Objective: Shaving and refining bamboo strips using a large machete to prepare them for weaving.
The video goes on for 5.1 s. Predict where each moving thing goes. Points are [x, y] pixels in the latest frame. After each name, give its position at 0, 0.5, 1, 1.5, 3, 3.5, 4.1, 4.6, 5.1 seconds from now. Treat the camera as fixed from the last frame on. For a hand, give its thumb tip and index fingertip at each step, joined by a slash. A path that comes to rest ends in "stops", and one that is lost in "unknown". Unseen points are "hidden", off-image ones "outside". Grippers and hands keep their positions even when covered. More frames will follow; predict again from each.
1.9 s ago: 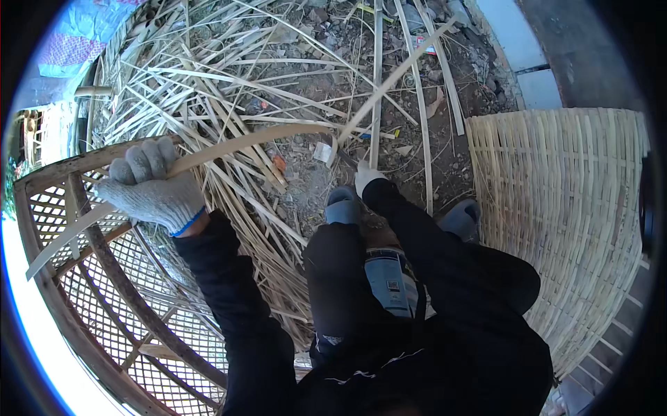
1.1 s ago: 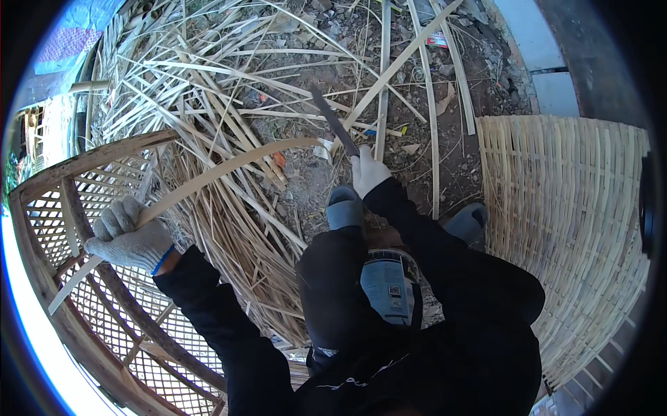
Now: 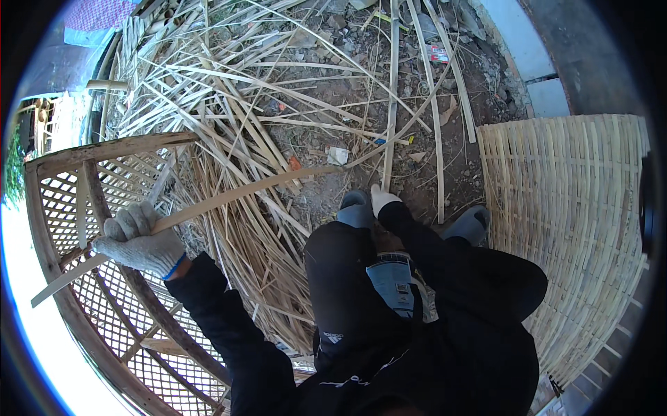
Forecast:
large machete: [371, 179] [366, 179] [402, 193] [391, 166] [482, 242] [462, 258] [485, 270] [540, 290] [544, 283]
flat bamboo strip: [198, 208] [197, 279] outside outside [405, 226] [367, 226] [325, 227] [406, 233] [405, 241]
left hand: [90, 245]/[124, 246] [69, 302]/[122, 286] unknown
right hand: [371, 196]/[373, 189] [385, 209]/[390, 205] [412, 229]/[416, 217] [395, 196]/[396, 191] [432, 278]/[424, 263] [422, 293]/[412, 278] [445, 295]/[437, 289] [510, 302]/[487, 298] [519, 287]/[500, 285]

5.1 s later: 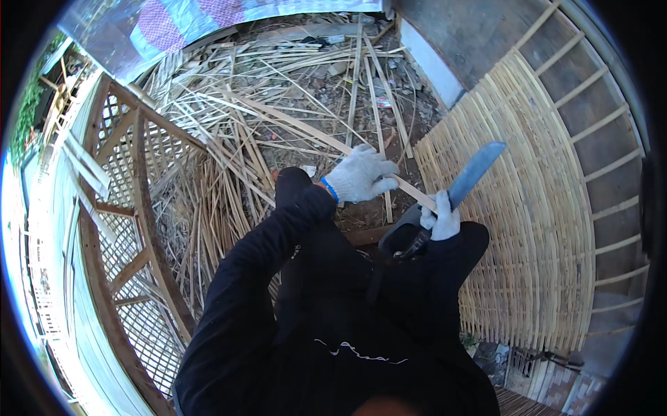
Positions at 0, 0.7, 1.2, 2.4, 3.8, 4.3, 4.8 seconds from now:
large machete: [464, 184] [459, 195] [458, 202] [448, 198] [371, 164] [366, 164] [370, 159]
flat bamboo strip: [336, 144] [331, 160] [327, 169] [323, 181] [330, 166] stops
left hand: [395, 184]/[393, 173] [387, 197]/[378, 186] [382, 197]/[370, 186] [373, 200]/[368, 188] [389, 182]/[389, 170] [384, 184]/[389, 173] [381, 169]/[375, 160]
right hand: [442, 191]/[427, 199] [441, 202]/[423, 208] [434, 207]/[427, 214] [420, 211]/[410, 201] [380, 184]/[395, 177] [376, 184]/[389, 171] [375, 174]/[390, 166]

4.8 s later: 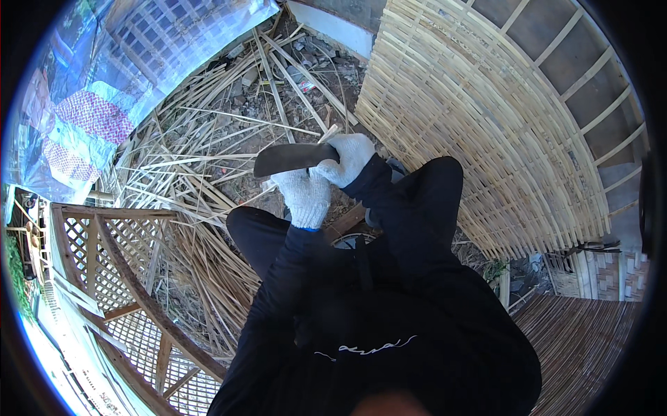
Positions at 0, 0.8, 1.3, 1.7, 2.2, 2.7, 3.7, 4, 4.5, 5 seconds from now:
large machete: [299, 157] [303, 149] [318, 162] [375, 146] [322, 140] [317, 136] [358, 160] [365, 158] [371, 164] [400, 176]
flat bamboo strip: [271, 184] [260, 187] [265, 187] [261, 190] [261, 201] [243, 213] [255, 179] [262, 155] [254, 164] [192, 213]
left hand: [317, 160]/[307, 154] [316, 156]/[310, 153] [315, 158]/[310, 151] [323, 153]/[318, 158] [326, 170]/[327, 185] [307, 178]/[316, 198] [261, 187]/[255, 184] [287, 163]/[294, 157] [282, 170]/[281, 170] [215, 208]/[220, 206]
right hand: [309, 170]/[325, 151] [316, 162]/[334, 161] [322, 166]/[336, 159] [358, 170]/[357, 175] [332, 172]/[348, 185] [317, 185]/[327, 199] [349, 187]/[352, 214] [356, 184]/[363, 211] [368, 177]/[355, 199] [392, 173]/[383, 179]

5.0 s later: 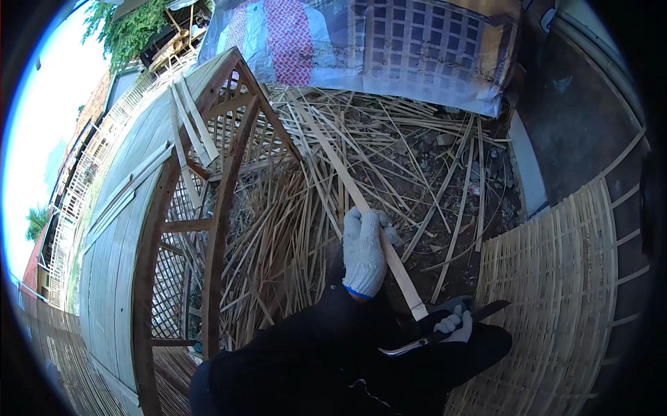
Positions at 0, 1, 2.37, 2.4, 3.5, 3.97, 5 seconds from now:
large machete: [471, 317] [474, 315] [517, 284] [517, 281] [518, 276] [489, 289] [463, 293]
flat bamboo strip: [355, 196] [280, 93] hidden hidden hidden hidden hidden
flat bamboo strip: [459, 224] [459, 224] [459, 224] [459, 224] [470, 223] [455, 242] [421, 242]
left hand: [375, 213]/[376, 214] [276, 68]/[286, 76] [436, 277]/[431, 276] [436, 281]/[432, 280] [461, 275]/[463, 275] [452, 274]/[454, 278] [423, 262]/[429, 266]
right hand: [469, 310]/[460, 308] [463, 309]/[457, 308] [500, 287]/[490, 286] [500, 286]/[489, 285] [503, 278]/[493, 279] [492, 287]/[482, 288] [436, 324]/[441, 313]

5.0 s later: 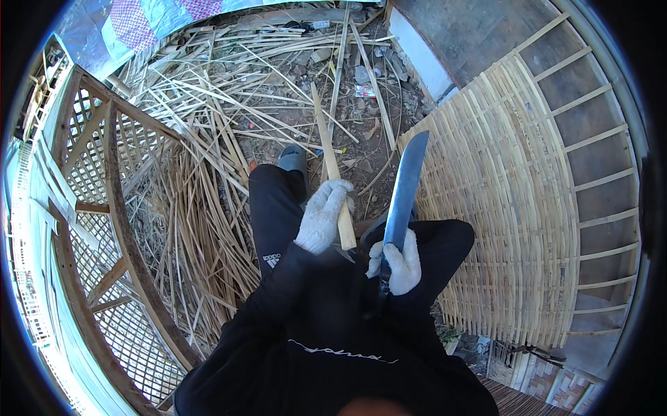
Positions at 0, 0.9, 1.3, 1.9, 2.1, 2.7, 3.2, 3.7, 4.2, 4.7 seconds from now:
large machete: [401, 203] [353, 152] [357, 148] [361, 140] [360, 130] [321, 67] [303, 69] [325, 69] [335, 72] [368, 85]
flat bamboo strip: [331, 166] [335, 138] [336, 135] [335, 132] [332, 126] [333, 118] [329, 114] [335, 111] [338, 113] [345, 114]
left hand: [343, 189]/[352, 190] [341, 145]/[348, 144] [340, 141]/[349, 141] [340, 141]/[351, 141] [338, 133]/[345, 132] [333, 122]/[330, 94] [320, 108]/[325, 91] [325, 114]/[328, 90] stops
right hand: [389, 245]/[388, 232] [360, 210]/[372, 187] [361, 206]/[373, 184] [363, 201]/[369, 180] [361, 193]/[369, 171] [343, 139]/[350, 111] [343, 134]/[345, 106] [347, 136]/[351, 103] [349, 138]/[356, 106] [352, 141]/[368, 103]

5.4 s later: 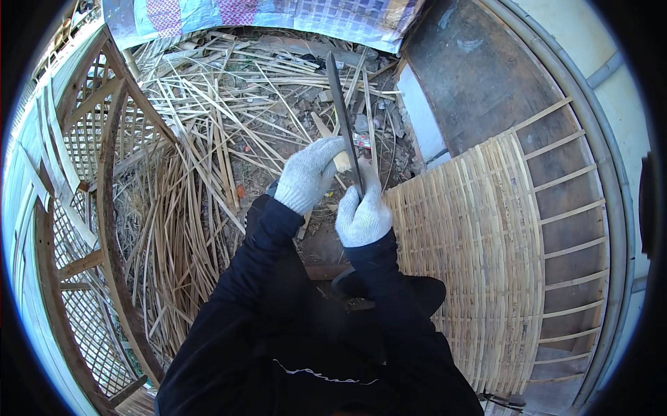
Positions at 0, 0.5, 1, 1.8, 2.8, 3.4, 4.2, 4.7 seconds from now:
large machete: [345, 127] [351, 130] [350, 127] [351, 113] [336, 162] [320, 145] [327, 177] [318, 218]
flat bamboo strip: [339, 158] [340, 164] [343, 160] [357, 155] [322, 151] [332, 150] [357, 148] [296, 152]
thin bamboo sliver: hidden hidden hidden hidden [376, 216] [401, 110] [403, 167] [401, 212]
left hand: [336, 162]/[345, 142] [334, 163]/[344, 144] [343, 162]/[348, 144] [355, 162]/[357, 142] [354, 227]/[360, 206] [288, 79]/[300, 57] outside outside
right hand: [354, 189]/[369, 160] [350, 189]/[367, 159] [353, 187]/[364, 166] [362, 170]/[369, 165] [330, 170]/[336, 171] [322, 150]/[331, 147] [341, 212]/[324, 223] [327, 230]/[319, 238]

